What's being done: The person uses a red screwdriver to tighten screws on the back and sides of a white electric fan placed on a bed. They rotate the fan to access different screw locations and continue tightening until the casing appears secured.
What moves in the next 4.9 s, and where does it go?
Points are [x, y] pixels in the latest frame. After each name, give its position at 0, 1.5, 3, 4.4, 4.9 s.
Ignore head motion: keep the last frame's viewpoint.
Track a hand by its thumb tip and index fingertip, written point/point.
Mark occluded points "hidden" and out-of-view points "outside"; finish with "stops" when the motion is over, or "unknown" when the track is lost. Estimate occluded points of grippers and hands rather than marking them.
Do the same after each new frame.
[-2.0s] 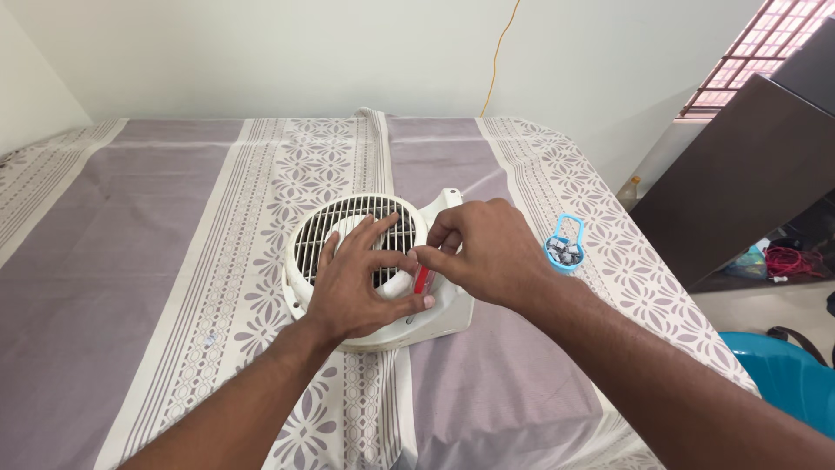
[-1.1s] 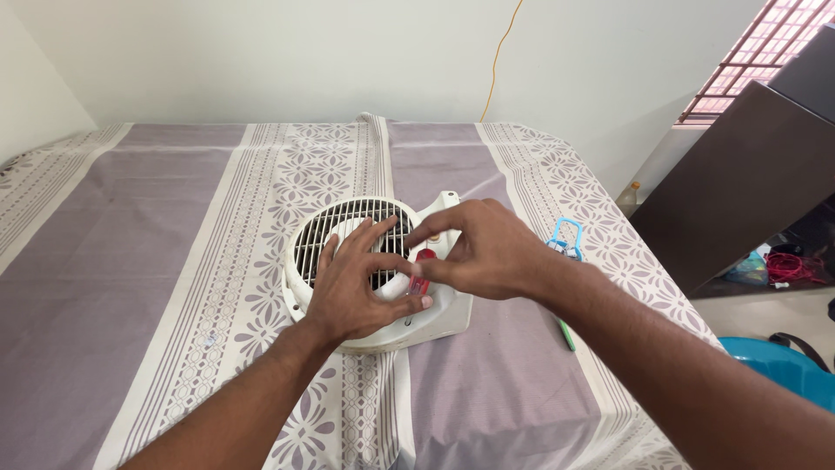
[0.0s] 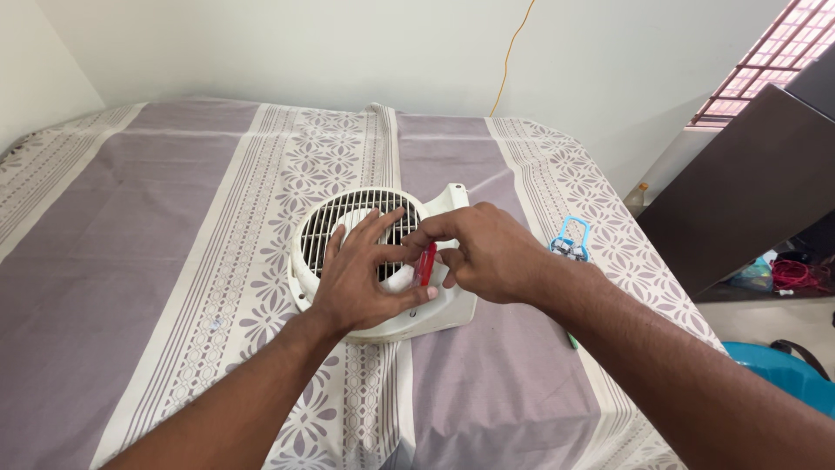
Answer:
red-handled screwdriver: [425, 272] [408, 274] stops
right hand: [453, 261]/[413, 254] [422, 264]/[414, 248] [419, 256]/[439, 253] [414, 251]/[430, 244] [432, 268]/[414, 264]

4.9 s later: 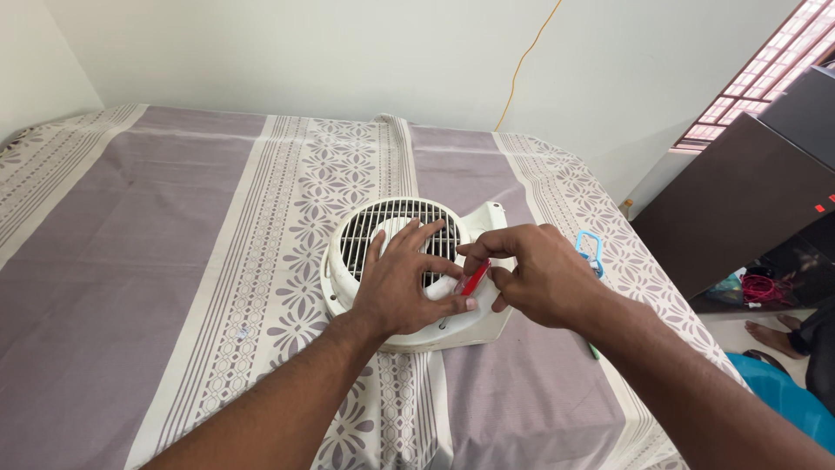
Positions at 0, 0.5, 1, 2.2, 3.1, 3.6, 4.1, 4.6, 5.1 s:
right hand: [492, 275]/[472, 271] [483, 272]/[472, 251] [463, 249]/[499, 260] [487, 276]/[467, 268] [468, 263]/[484, 258] [486, 275]/[465, 262] [486, 283]/[469, 277] [489, 284]/[473, 278] [468, 255]/[493, 267]

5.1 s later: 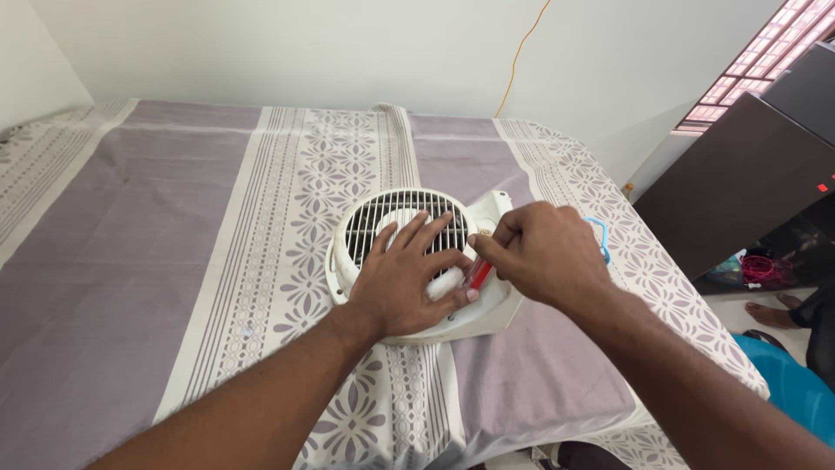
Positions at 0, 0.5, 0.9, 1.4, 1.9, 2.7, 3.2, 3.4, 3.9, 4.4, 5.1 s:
right hand: [477, 245]/[503, 257] [487, 271]/[474, 258] [499, 277]/[455, 257] [474, 237]/[505, 240] [478, 264]/[483, 246] [482, 261]/[478, 232] [473, 239]/[513, 259] [475, 247]/[504, 257] [501, 268]/[471, 266] [491, 264]/[472, 250] [474, 253]/[504, 262]

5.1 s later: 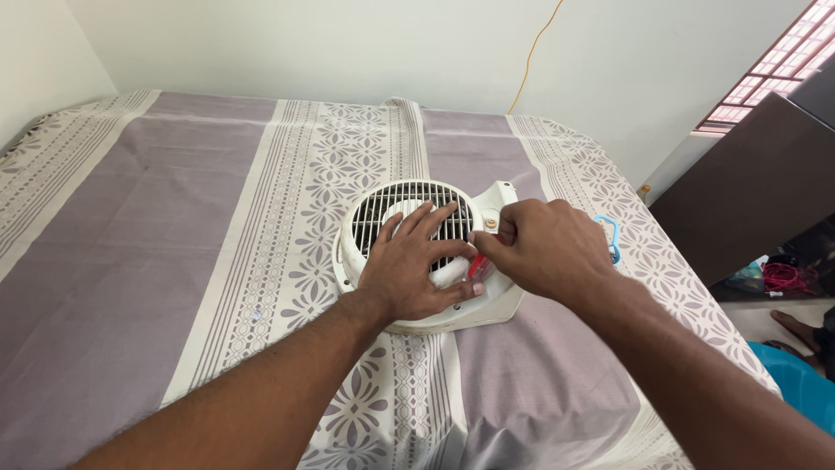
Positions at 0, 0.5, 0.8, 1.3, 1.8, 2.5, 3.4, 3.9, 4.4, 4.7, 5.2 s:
red-handled screwdriver: [478, 268] [485, 267] [485, 265] [484, 262] [480, 267] [490, 264] [485, 265] [487, 262] [486, 262] [486, 260] [483, 247]
left hand: [483, 296]/[470, 258] [483, 298]/[469, 261] [483, 294]/[468, 260] [481, 293]/[470, 262] [483, 296]/[470, 262] [484, 294]/[473, 262] [483, 294]/[472, 262] [485, 293]/[475, 263] [483, 291]/[471, 261] [481, 288]/[473, 260] [488, 268]/[472, 243]
right hand: [480, 242]/[510, 253] [501, 265]/[478, 250] [504, 263]/[479, 249] [492, 207]/[527, 230] [482, 236]/[519, 249] [507, 261]/[498, 246] [486, 230]/[524, 255] [504, 255]/[492, 242] [507, 261]/[472, 236] [487, 230]/[506, 224] [474, 217]/[490, 218]

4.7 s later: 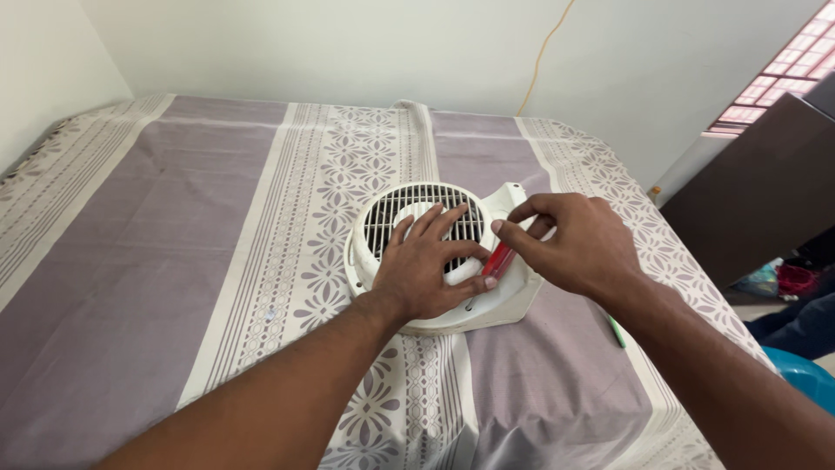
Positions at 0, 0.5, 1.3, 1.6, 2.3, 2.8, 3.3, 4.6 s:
red-handled screwdriver: [497, 262] [494, 249] [495, 225] [498, 221] [489, 225] [495, 231] [507, 224] [499, 229]
left hand: [492, 290]/[483, 262] [499, 270]/[482, 245] [504, 260]/[473, 220] [501, 260]/[475, 225] [502, 253]/[477, 227] [502, 255]/[476, 226] stops
right hand: [498, 232]/[518, 226] [485, 220]/[501, 221] [493, 209]/[485, 198] [509, 210]/[482, 197] [497, 186]/[522, 193] [498, 206]/[501, 201] [529, 209]/[491, 214] [515, 221]/[495, 203]

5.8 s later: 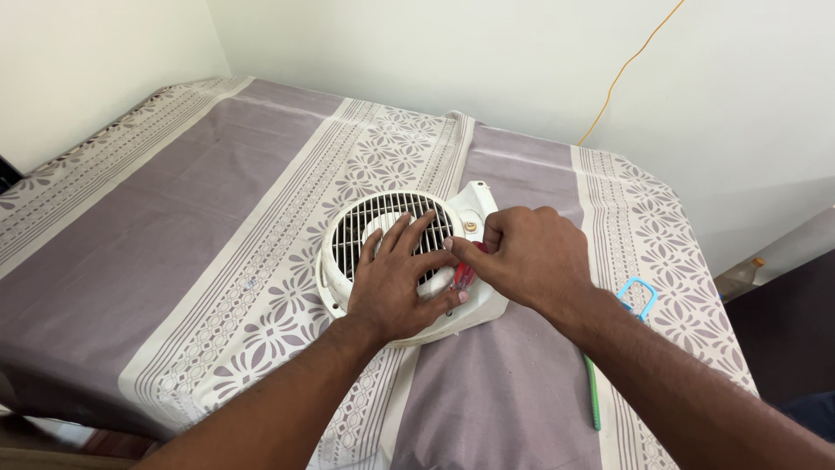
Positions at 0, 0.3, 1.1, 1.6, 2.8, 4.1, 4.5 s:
red-handled screwdriver: [463, 274] [465, 271] [479, 250] [528, 179] [571, 278] [537, 330] [537, 330]
left hand: [468, 302]/[457, 267] [469, 303]/[459, 270] [474, 272]/[464, 251] [521, 189]/[503, 233] [561, 303]/[557, 280] [511, 302]/[503, 274] [420, 313]/[397, 231]
right hand: [455, 251]/[497, 266] [483, 259]/[462, 239] [499, 230]/[476, 206] [565, 149]/[552, 123] [566, 315]/[566, 309] [536, 245]/[534, 250] [474, 248]/[492, 227]

